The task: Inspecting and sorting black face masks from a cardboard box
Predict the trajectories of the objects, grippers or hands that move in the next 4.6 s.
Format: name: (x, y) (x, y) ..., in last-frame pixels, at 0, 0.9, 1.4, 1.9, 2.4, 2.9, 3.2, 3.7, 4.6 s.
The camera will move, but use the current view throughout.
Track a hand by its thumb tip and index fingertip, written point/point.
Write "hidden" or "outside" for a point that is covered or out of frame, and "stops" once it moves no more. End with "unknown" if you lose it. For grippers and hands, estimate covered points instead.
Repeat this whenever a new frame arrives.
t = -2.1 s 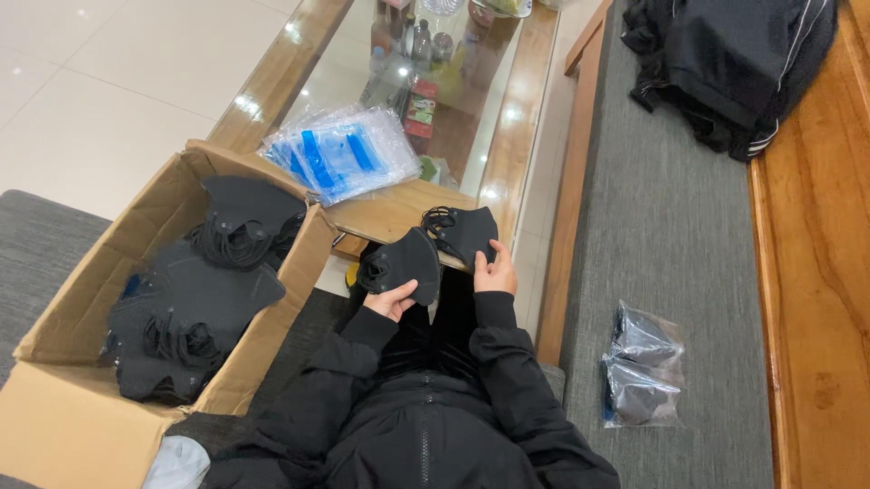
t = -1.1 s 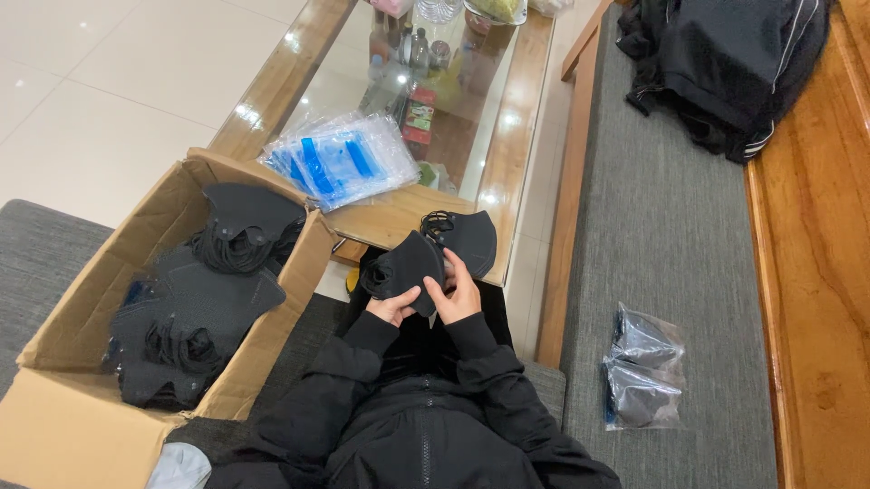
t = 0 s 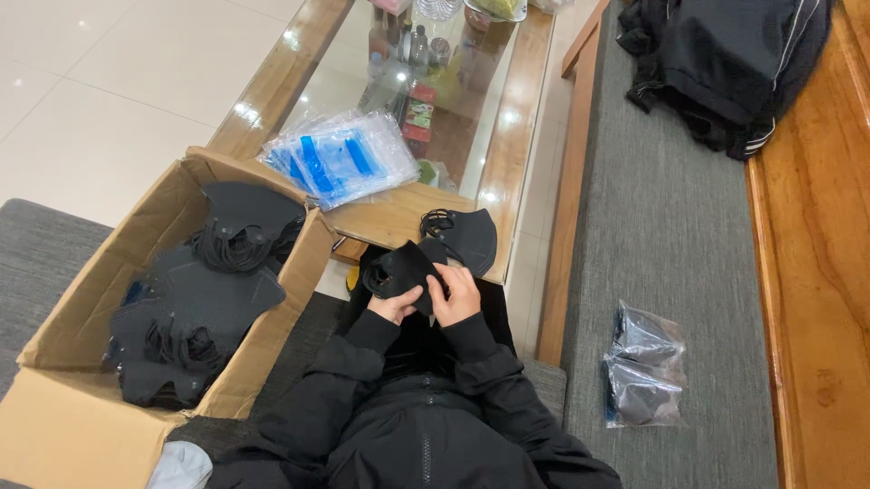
black face mask: (404, 272) (460, 230) (462, 235) stops
right hand: (429, 275)/(432, 268) (471, 255)/(473, 253) (481, 254)/(494, 246) (480, 255)/(493, 244) (424, 281)/(443, 252) (431, 276)/(452, 245) (431, 266)/(447, 235) (431, 261)/(435, 259) (424, 282)/(428, 276)

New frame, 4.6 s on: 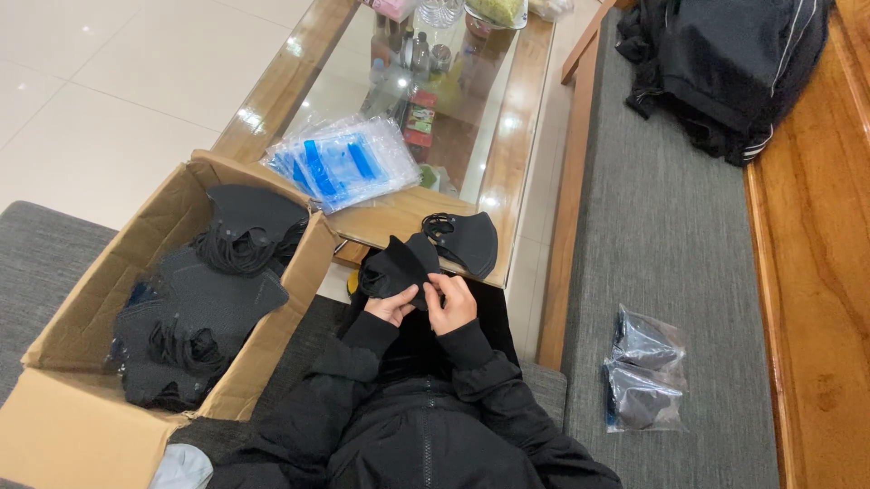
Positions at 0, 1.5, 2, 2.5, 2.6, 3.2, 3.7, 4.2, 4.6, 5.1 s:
stack of black face masks: (401, 268) (402, 271) (402, 271) (407, 268) (409, 268) (414, 281) (413, 285) (403, 267) stops
black face mask: (397, 270) (465, 237) (465, 237) (469, 238) (469, 238) (469, 238) (469, 238) (469, 238) (469, 238) hidden
black face mask: hidden hidden hidden (411, 265) (413, 266) (417, 278) (417, 284) (400, 270) (404, 275) (465, 237)
left hand: (422, 287)/(413, 274) (415, 287)/(411, 274) (416, 285)/(414, 275) (421, 279)/(421, 273) (422, 284)/(420, 277) (431, 296)/(422, 278) (437, 302)/(427, 284) (420, 295)/(412, 281) (419, 293)/(411, 277) (414, 288)/(405, 270)
right hand: (425, 284)/(429, 278) (478, 261)/(487, 248) (476, 262)/(488, 249) (426, 288)/(444, 259) (427, 287)/(445, 258) (442, 274)/(458, 246) (445, 271)/(448, 268) (425, 287)/(428, 281) (440, 278)/(442, 271) (480, 261)/(483, 260)

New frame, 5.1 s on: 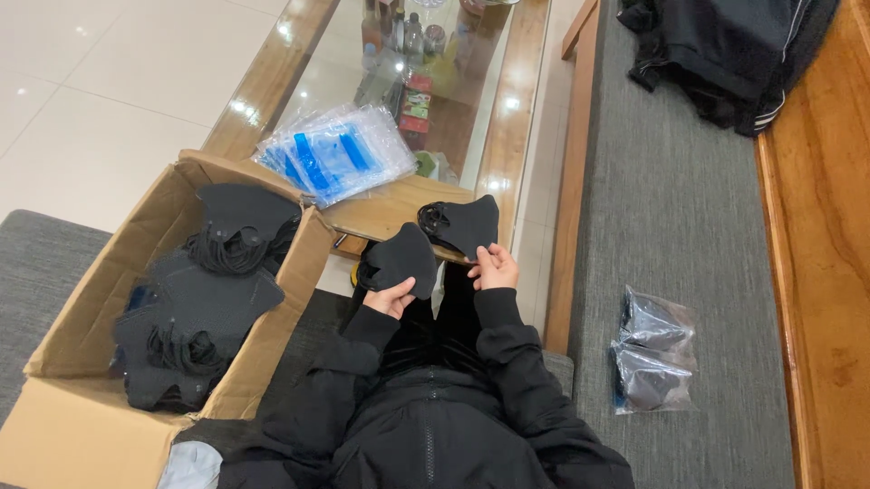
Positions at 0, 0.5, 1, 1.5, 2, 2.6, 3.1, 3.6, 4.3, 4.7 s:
stack of black face masks: (400, 262) (400, 262) (402, 262) (407, 266) (416, 279) (408, 278) (403, 263) stops
black face mask: hidden hidden hidden (409, 264) (419, 277) (408, 277) (397, 267) (400, 269) (463, 225) (463, 226)
left hand: (414, 279)/(404, 262) (417, 281)/(405, 263) (416, 278)/(407, 259) (421, 282)/(410, 262) (440, 296)/(434, 279) (434, 287)/(425, 273) (416, 284)/(407, 272) (420, 286)/(412, 272) (414, 280)/(405, 272) (415, 277)/(406, 269)
right hand: (480, 249)/(483, 248) (478, 248)/(491, 235) (478, 251)/(488, 236) (432, 272)/(444, 244) (436, 261)/(439, 236) (432, 265)/(436, 262) (423, 279)/(425, 273) (435, 267)/(434, 262) (484, 245)/(492, 239) (481, 250)/(492, 237)

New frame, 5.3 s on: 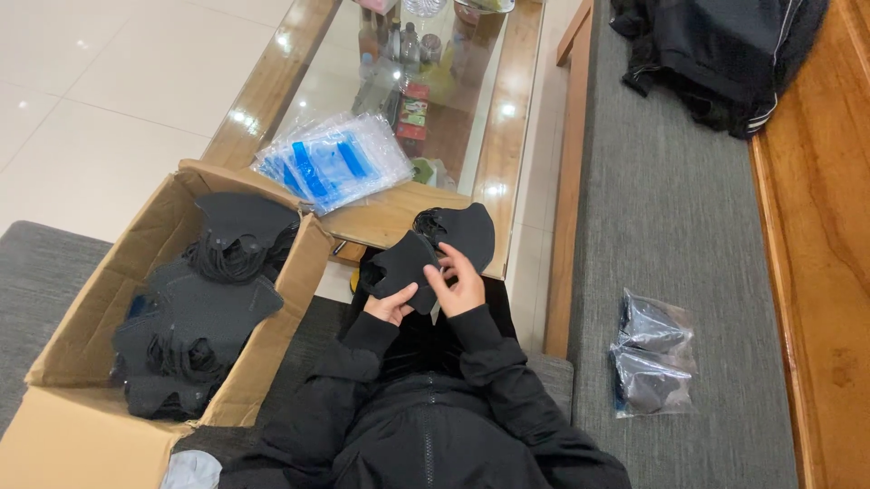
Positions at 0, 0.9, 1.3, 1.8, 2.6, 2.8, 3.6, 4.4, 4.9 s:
stack of black face masks: (402, 270) (412, 281) (409, 287) (400, 269) (397, 268) (398, 273) (395, 268) (413, 273) (416, 276)
black face mask: (405, 268) (415, 278) (411, 285) (394, 272) (397, 273) (440, 235) (458, 230) stops
left hand: (417, 280)/(407, 270) (433, 294)/(426, 280) (434, 296)/(428, 281) (412, 283)/(408, 277) (411, 284)/(405, 273) (411, 282)/(407, 270) (406, 278)/(405, 274) (431, 286)/(418, 274) (436, 288)/(419, 282)
right hand: (426, 268)/(440, 245) (429, 267)/(433, 239) (432, 258)/(432, 256) (418, 280)/(420, 274) (431, 270)/(430, 267) (457, 255)/(462, 250) (476, 251)/(486, 246) (435, 275)/(445, 254) (441, 281)/(452, 249)

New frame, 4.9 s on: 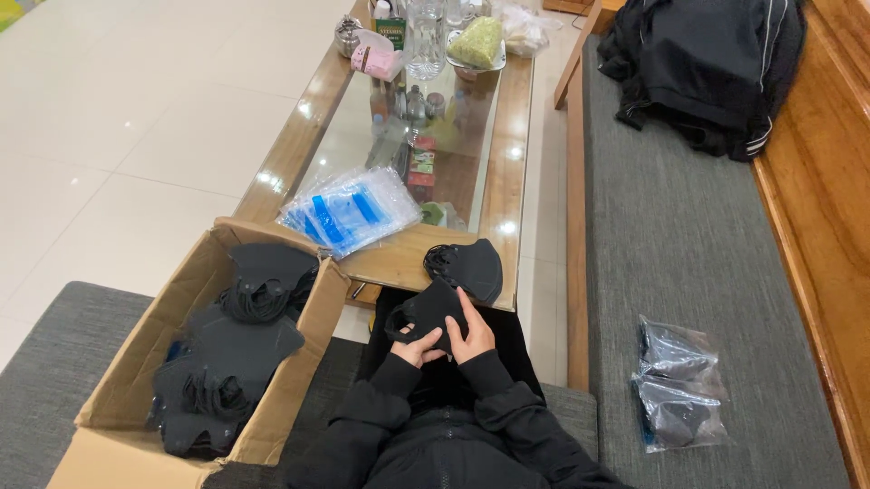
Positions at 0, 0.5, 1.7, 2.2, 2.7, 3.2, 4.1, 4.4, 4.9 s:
stack of black face masks: (427, 314) (418, 310) (414, 305) (412, 301) (410, 306) (412, 304) (417, 298) (414, 302) (414, 307)
black face mask: (430, 311) (417, 310) (468, 262) (460, 256) stops
left hand: (447, 324)/(431, 320) (438, 317)/(423, 312) (432, 317)/(413, 312) (431, 312)/(412, 309) (430, 314)/(412, 306) (429, 313)/(413, 307) (435, 308)/(423, 306) (435, 308)/(428, 307) (437, 311)/(431, 309)
right hand: (450, 317)/(459, 285) (447, 319)/(450, 310) (488, 277)/(495, 270) (479, 267)/(488, 259) (481, 275)/(494, 264) (471, 279)/(482, 264) (438, 307)/(449, 276) (433, 290)/(443, 258) (428, 288)/(439, 290)

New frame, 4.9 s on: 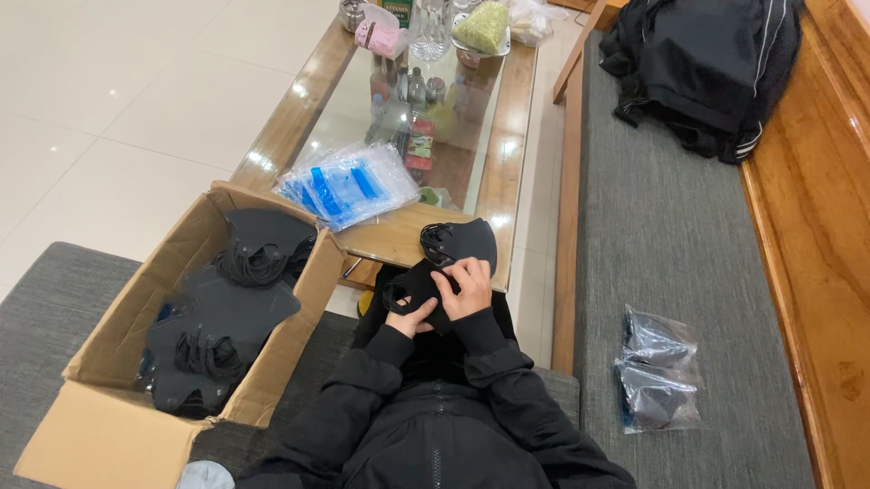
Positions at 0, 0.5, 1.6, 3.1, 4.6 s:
black face mask: (416, 289) (409, 284) (467, 247) stops
black face mask: hidden hidden hidden (431, 294) (414, 288)
left hand: (439, 296)/(431, 295) (432, 297)/(420, 295) (428, 300)/(410, 296) (444, 308)/(431, 301) (428, 301)/(418, 292)
right hand: (433, 272)/(444, 275) (444, 294)/(442, 289) (484, 270)/(498, 257) (449, 286)/(457, 259) (448, 289)/(447, 281)

